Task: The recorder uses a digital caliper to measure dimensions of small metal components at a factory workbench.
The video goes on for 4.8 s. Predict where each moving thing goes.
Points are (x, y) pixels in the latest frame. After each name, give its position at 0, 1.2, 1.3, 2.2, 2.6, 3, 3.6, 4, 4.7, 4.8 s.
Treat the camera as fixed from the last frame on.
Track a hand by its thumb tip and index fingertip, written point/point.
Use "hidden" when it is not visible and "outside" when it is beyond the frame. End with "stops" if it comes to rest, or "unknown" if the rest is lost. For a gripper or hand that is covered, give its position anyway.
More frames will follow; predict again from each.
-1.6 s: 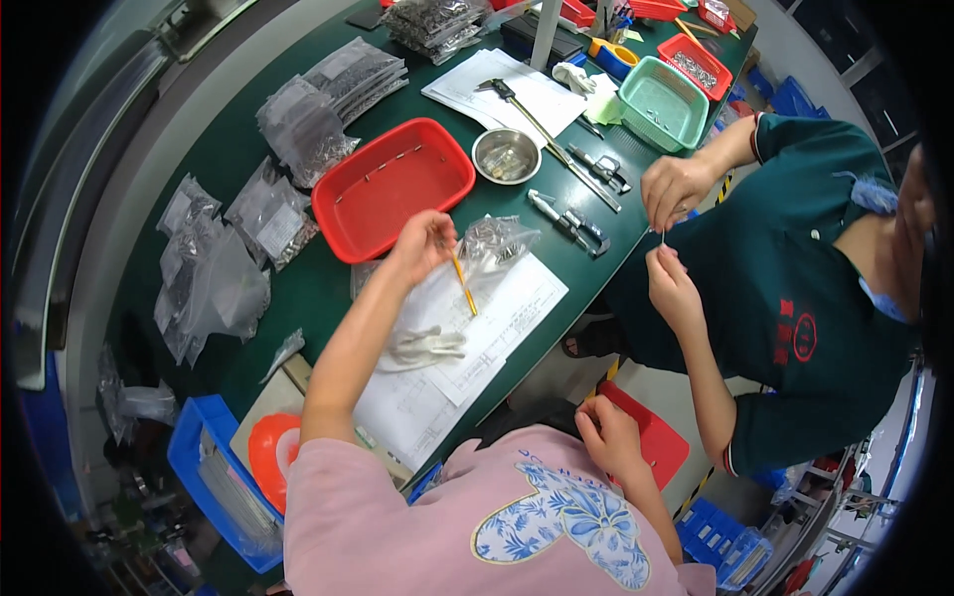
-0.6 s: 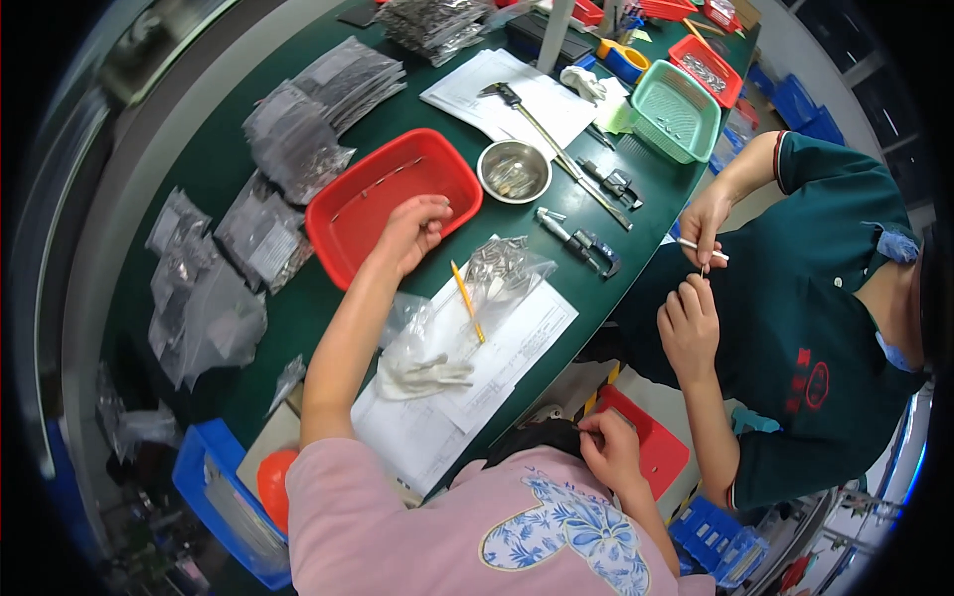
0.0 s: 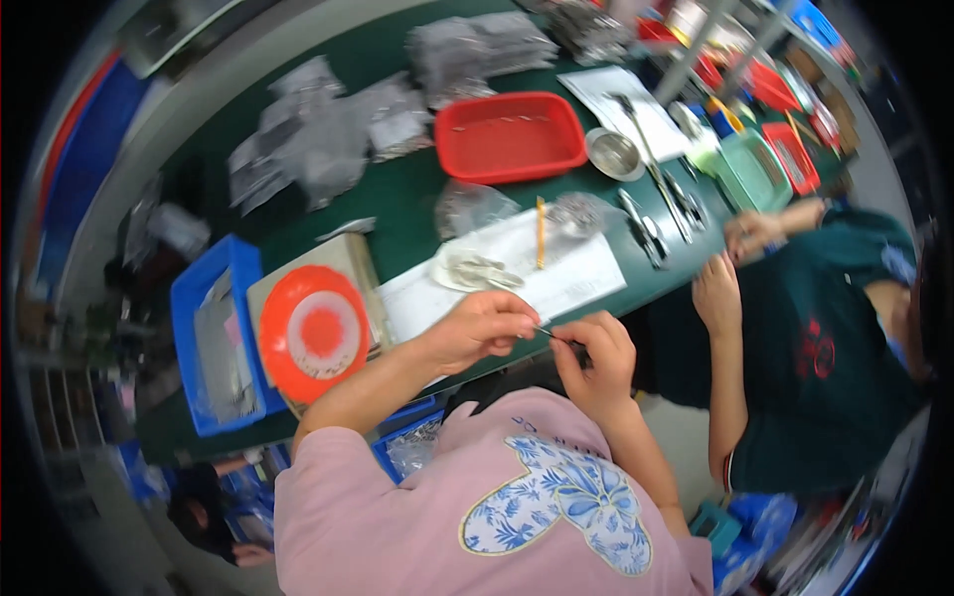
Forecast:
thin dark pin gauge: (558, 337) (598, 407) (606, 400) (621, 389) (608, 386) (606, 387) (599, 387) (602, 390) (600, 386) (596, 385)
small silver metal sleeve: (537, 328) (578, 398) (582, 389) (598, 374) (595, 376) (593, 380) stops
left hand: (528, 324)/(536, 320) (572, 395)/(574, 390) (578, 387)/(579, 383) (594, 368)/(594, 367) (590, 371)/(591, 372) (590, 374)/(590, 372) (586, 377)/(586, 377) (584, 378)/(582, 379) (583, 370)/(584, 372) (584, 368)/(584, 371)
right hand: (562, 341)/(568, 336) (608, 413)/(620, 413) (612, 407)/(625, 407) (620, 392)/(632, 394) (613, 393)/(623, 399) (611, 392)/(621, 396) (601, 397)/(613, 393) (590, 394)/(600, 390) (587, 387)/(599, 379) (588, 387)/(598, 381)

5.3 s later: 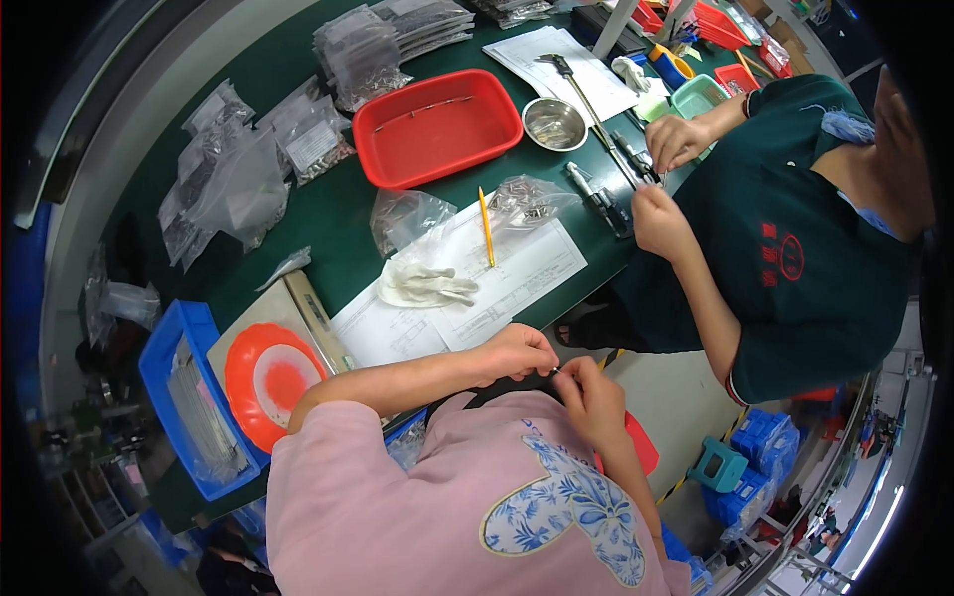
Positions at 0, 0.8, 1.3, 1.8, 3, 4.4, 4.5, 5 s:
thin dark pin gauge: (562, 374) hidden hidden hidden (595, 485) (581, 473) stops
left hand: (550, 362)/(551, 365) (413, 122)/(410, 130) (425, 115)/(425, 126) (434, 293)/(427, 306) (568, 474)/(572, 466) (560, 464)/(563, 458) (558, 465)/(561, 459) (562, 460)/(558, 469)
right hand: (561, 379)/(572, 371) (574, 382)/(583, 385) (585, 393)/(590, 377) (564, 413)/(560, 398) (602, 485)/(606, 486) (589, 477)/(601, 477) stops

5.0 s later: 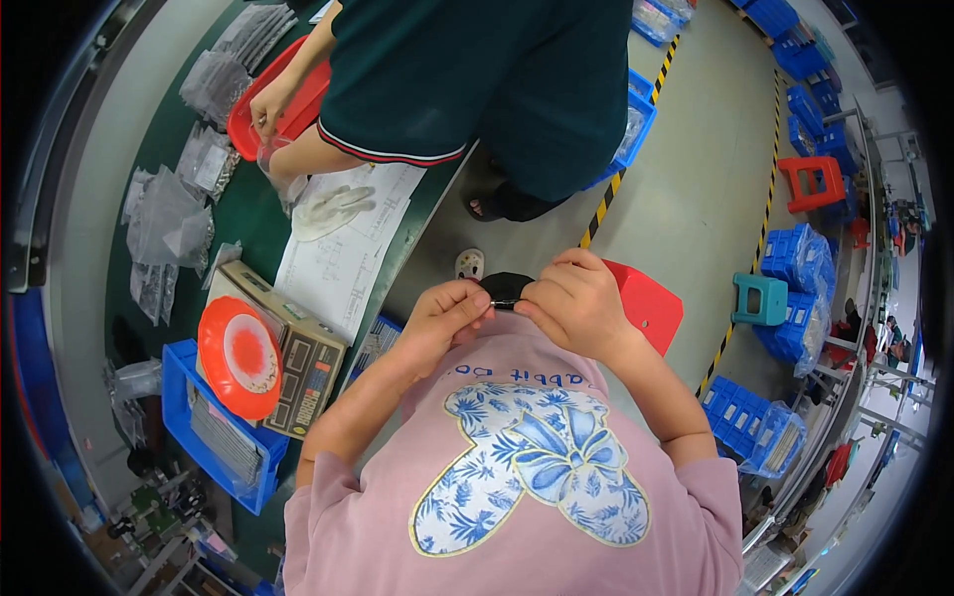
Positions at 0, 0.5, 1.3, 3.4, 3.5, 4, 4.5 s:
thin dark pin gauge: (511, 302) (513, 304) (510, 305) (453, 312) (446, 301) (404, 289) (390, 277)
small silver metal sleeve: (493, 304) (498, 305) (501, 306) (442, 316) (422, 309) (388, 295) (375, 287)
left hand: (486, 299)/(492, 314) (493, 303)/(494, 317) (496, 298)/(495, 312) (438, 312)/(443, 330) (418, 309)/(423, 327) (382, 285)/(387, 313) (369, 279)/(373, 305)
right hand: (526, 306)/(540, 300) (527, 304)/(535, 295) (521, 310)/(527, 300) (460, 309)/(461, 302) (449, 317)/(447, 306) (402, 298)/(400, 282) (386, 286)/(385, 274)

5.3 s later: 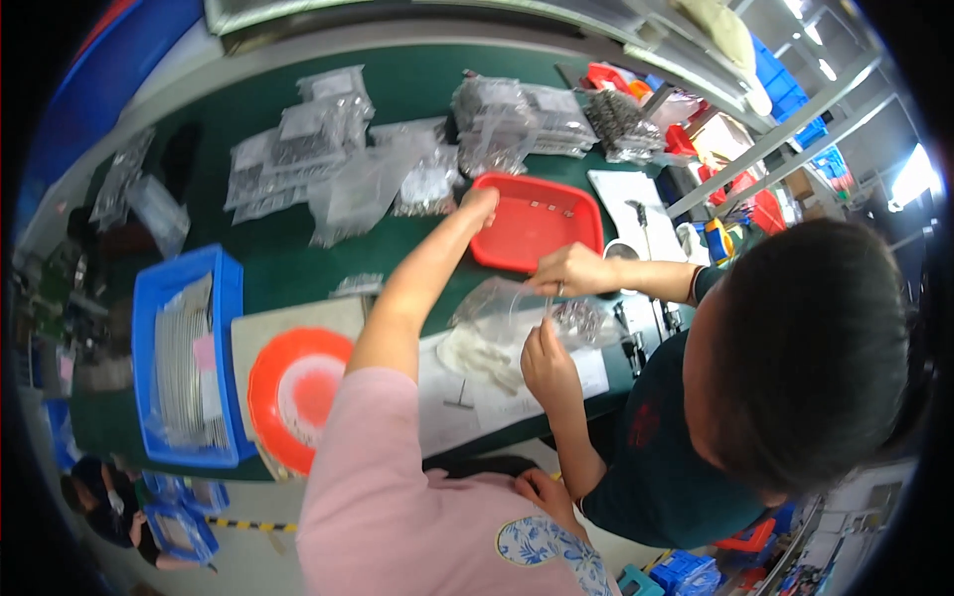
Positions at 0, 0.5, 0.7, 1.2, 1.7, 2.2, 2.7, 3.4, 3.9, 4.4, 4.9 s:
thin dark pin gauge: hidden hidden hidden hidden (520, 497) (534, 537) (550, 549) (535, 540) (538, 543) (537, 547) (532, 549)
small silver metal sleeve: hidden hidden hidden hidden (505, 487) (520, 531) (528, 538) (522, 534) (520, 535) (521, 541) (521, 544)
left hand: (493, 200)/(495, 206) (510, 213)/(506, 215) (502, 208)/(497, 208) (488, 227)/(487, 222) (501, 479)/(499, 477) (518, 526)/(514, 521) (524, 537)/(522, 533) (519, 535)/(516, 533) (516, 534)/(515, 531) (519, 539)/(514, 536) (518, 543)/(513, 541)
right hand: (517, 483)/(517, 481) (496, 387)/(495, 380) (479, 325)/(473, 316) (516, 489)/(514, 479) (534, 504)/(535, 499) (545, 542)/(548, 540) (549, 553)/(561, 550) (544, 542)/(557, 547) (548, 546)/(559, 543) (546, 552)/(561, 550) (541, 553)/(555, 553)

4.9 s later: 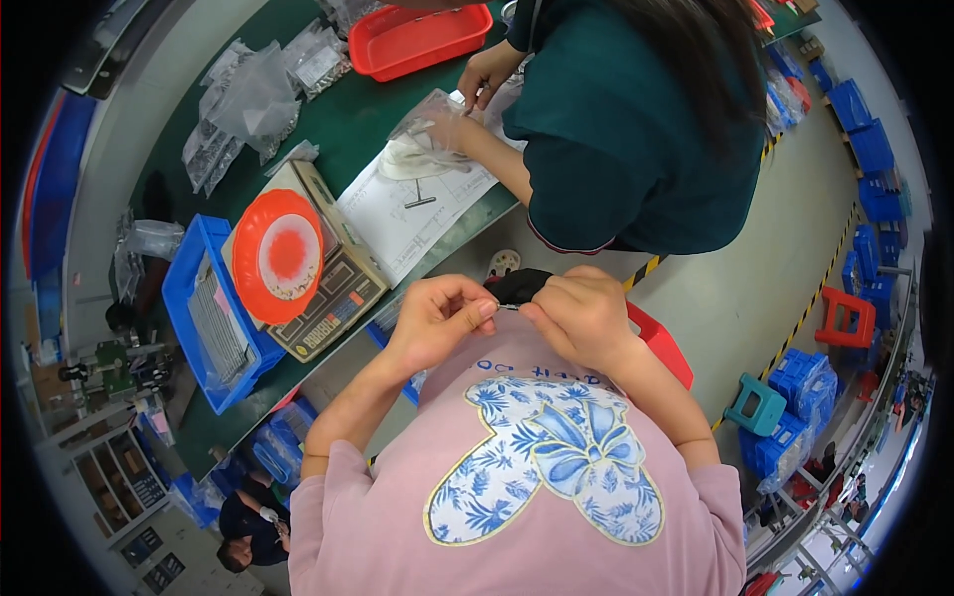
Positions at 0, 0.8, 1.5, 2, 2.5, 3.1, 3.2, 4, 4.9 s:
thin dark pin gauge: (513, 307) (516, 302) (502, 293) (497, 281) (462, 282) (445, 248) (436, 224) hidden hidden
small silver metal sleeve: (498, 305) (504, 303) (497, 292) (489, 284) (466, 286) (433, 289) (437, 289) (405, 273) (383, 133)
left hand: (489, 303)/(489, 305) (500, 303)/(499, 306) (488, 287)/(487, 295) (479, 282)/(477, 294) (456, 275)/(458, 299) (422, 282)/(432, 302) (424, 283)/(433, 299) (399, 274)/(397, 274) (395, 51)/(389, 50)
right hand: (530, 312)/(548, 307) (528, 306)/(542, 301) (507, 297)/(505, 274) (499, 292)/(498, 267) (468, 289)/(474, 278) (443, 250)/(444, 238) (438, 229)/(440, 218) (434, 213)/(431, 211) (520, 231)/(526, 226)

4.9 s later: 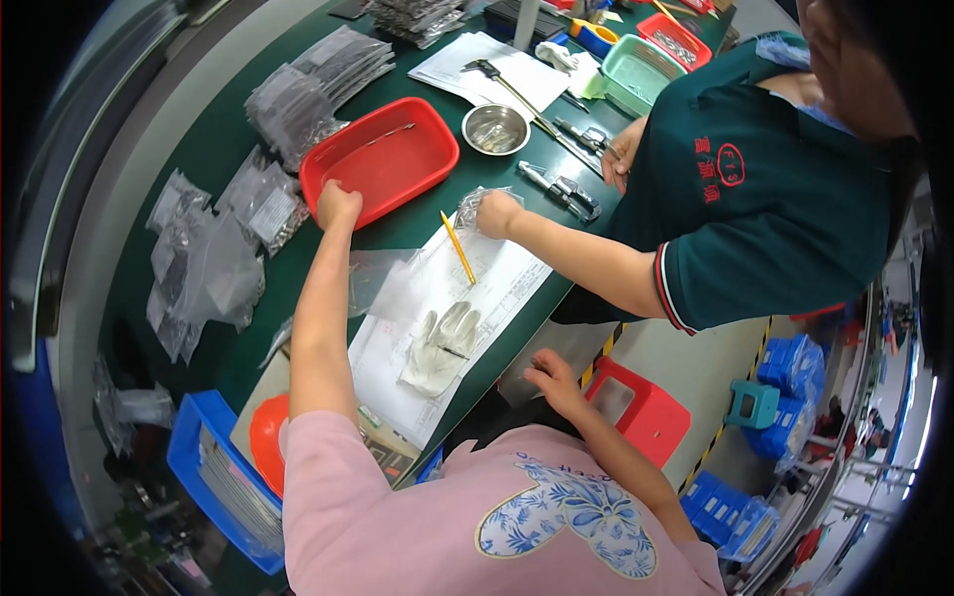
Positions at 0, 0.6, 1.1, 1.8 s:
small silver metal sleeve: (371, 300) (342, 219) stops
left hand: (354, 186)/(347, 185) (470, 261)/(471, 257) (487, 213)/(483, 211) (483, 221)/(484, 221)
right hand: (527, 372)/(531, 364) (613, 389)/(612, 402) (624, 403)/(621, 416) (619, 413)/(615, 418)

